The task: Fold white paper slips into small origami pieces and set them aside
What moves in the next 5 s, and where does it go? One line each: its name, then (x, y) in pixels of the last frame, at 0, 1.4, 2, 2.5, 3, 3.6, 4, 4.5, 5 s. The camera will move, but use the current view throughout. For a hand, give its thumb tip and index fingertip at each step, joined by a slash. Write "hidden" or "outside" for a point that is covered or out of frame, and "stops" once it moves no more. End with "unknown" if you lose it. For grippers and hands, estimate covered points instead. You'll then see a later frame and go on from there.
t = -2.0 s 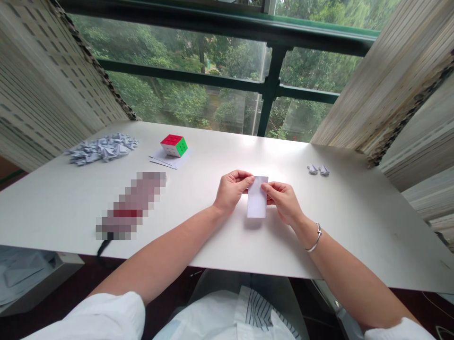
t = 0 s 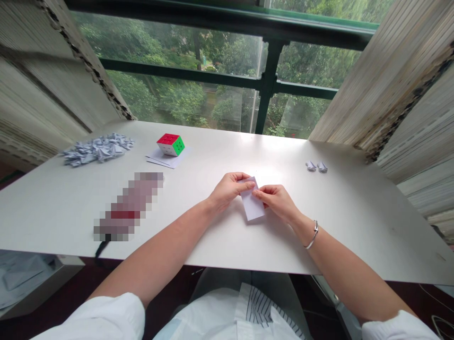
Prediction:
white paper slip: (252, 199) (246, 187) (260, 177) (260, 176) (258, 178) stops
left hand: (257, 185)/(255, 184) (252, 177)/(250, 171) (259, 182)/(257, 178) (258, 177)/(254, 182) (257, 178)/(250, 167) (257, 178)/(253, 175) (257, 179)/(251, 177) (261, 183)/(255, 176) (263, 191)/(258, 175)
right hand: (253, 192)/(256, 200) (256, 198)/(251, 195) (265, 180)/(264, 186) (265, 179)/(264, 186) (264, 180)/(267, 179) (267, 179)/(264, 180) (266, 180)/(263, 183) (263, 182)/(263, 188) (263, 181)/(266, 189)

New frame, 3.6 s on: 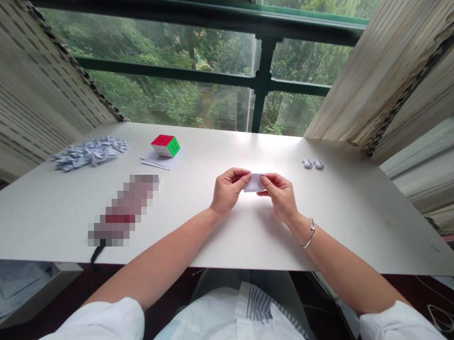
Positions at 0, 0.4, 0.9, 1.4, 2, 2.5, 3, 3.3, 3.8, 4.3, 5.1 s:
white paper slip: (255, 182) (254, 184) (252, 180) (253, 181) (258, 176) (258, 175) (253, 172) (259, 176) (256, 188) (256, 188) (254, 195)
left hand: (253, 177)/(249, 175) (253, 178)/(248, 177) (257, 183)/(252, 176) (259, 190)/(255, 174) (251, 181)/(254, 170) (250, 177)/(256, 176) (245, 170)/(251, 172) (251, 175)/(256, 173) (257, 185)/(256, 179) (258, 186)/(255, 180) (257, 179)/(257, 182)
right hand: (263, 178)/(261, 179) (262, 179)/(259, 182) (259, 181)/(259, 187) (259, 181)/(262, 188) (265, 177)/(263, 182) (267, 177)/(270, 171) (264, 181)/(265, 181) (264, 181)/(257, 184) (265, 179)/(268, 170) (264, 179)/(268, 174) (258, 187)/(255, 182)

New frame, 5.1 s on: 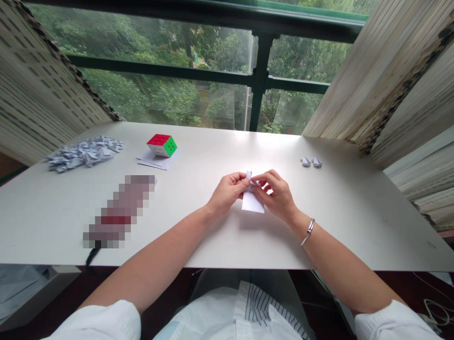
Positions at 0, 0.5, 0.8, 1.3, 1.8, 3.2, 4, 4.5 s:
right hand: (255, 186)/(253, 182) (257, 183)/(256, 175) (257, 184)/(255, 176) (264, 184)/(262, 183) (263, 185)/(260, 185) (257, 185)/(258, 172) (256, 184)/(258, 171) (256, 182)/(258, 185)

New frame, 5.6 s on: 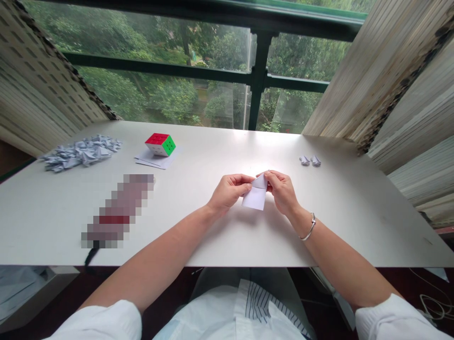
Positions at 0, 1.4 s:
left hand: (255, 188)/(257, 183) (252, 178)/(255, 176)
right hand: (264, 173)/(258, 179) (257, 185)/(248, 174)

